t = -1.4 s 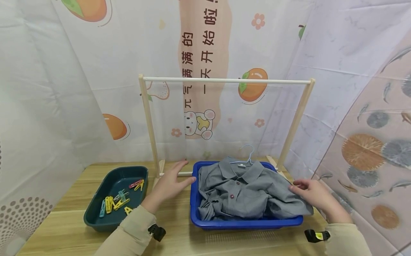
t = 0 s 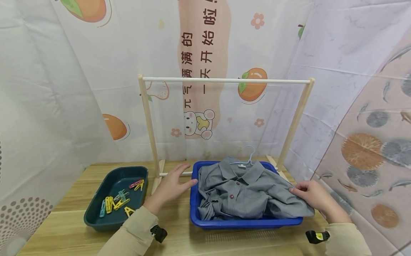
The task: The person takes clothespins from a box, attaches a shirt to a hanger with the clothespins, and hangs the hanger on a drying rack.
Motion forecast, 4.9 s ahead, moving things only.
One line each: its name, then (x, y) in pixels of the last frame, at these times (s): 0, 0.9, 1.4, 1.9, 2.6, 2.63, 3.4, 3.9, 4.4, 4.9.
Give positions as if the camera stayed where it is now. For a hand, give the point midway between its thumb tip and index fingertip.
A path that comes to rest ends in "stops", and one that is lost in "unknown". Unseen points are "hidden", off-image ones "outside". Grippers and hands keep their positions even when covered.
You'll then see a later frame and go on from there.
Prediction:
gray shirt on a light blue hanger: (247, 191) (247, 190) (247, 189) (247, 187) (248, 183) (248, 183) (248, 175) (246, 169) (243, 169) (239, 166)
right hand: (293, 196) (292, 193) (295, 190) (297, 184) (303, 174) (303, 174) (309, 162) (311, 156) (305, 152) (298, 146)

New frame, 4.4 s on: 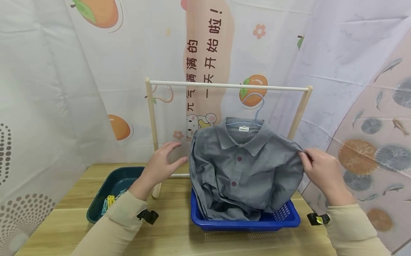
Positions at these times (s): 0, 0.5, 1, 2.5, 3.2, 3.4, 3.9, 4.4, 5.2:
gray shirt on a light blue hanger: (243, 170) (240, 167) (233, 160) (203, 166) stops
left hand: (182, 152) (174, 151) (164, 149) (136, 160) (129, 165) (127, 165) (122, 163) (120, 169) (120, 180)
right hand: (303, 155) (296, 149) (287, 142) (244, 146) (241, 151) stops

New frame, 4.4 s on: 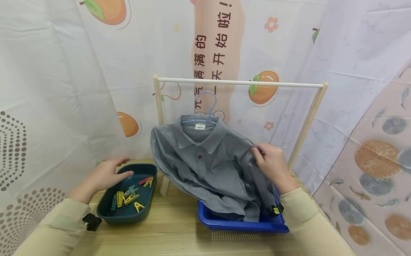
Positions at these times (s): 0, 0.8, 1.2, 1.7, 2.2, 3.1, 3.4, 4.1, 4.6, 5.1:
left hand: (129, 167) (128, 178) (130, 182) (132, 185) (134, 182) (142, 183) (143, 183) stops

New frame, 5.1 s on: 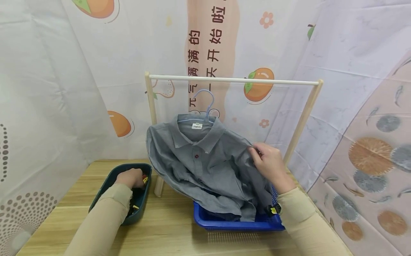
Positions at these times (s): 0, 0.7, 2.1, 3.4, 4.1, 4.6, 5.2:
yellow clothespin: (145, 180) (141, 179) (128, 154) (116, 141) (118, 139) (124, 140) (132, 137)
left hand: (137, 188) (129, 186) (123, 156) (108, 141) (109, 139) (116, 140) (123, 139)

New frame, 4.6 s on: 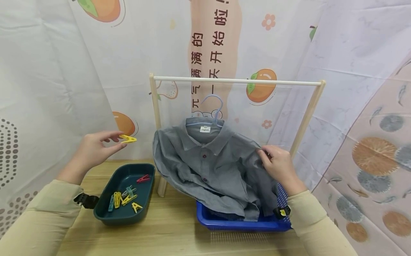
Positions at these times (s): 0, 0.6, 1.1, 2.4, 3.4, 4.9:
yellow clothespin: (128, 139) (137, 137) (142, 135) (152, 136) (154, 137) (156, 138)
left hand: (121, 140) (128, 139) (135, 138) (144, 138) (147, 139) (151, 138)

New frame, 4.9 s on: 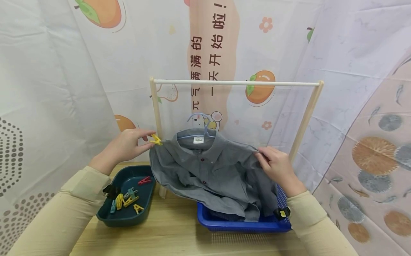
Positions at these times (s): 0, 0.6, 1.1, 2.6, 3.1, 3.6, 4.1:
left hand: (151, 140) (149, 138) (142, 138) (126, 156) (128, 161) (127, 167) (128, 179)

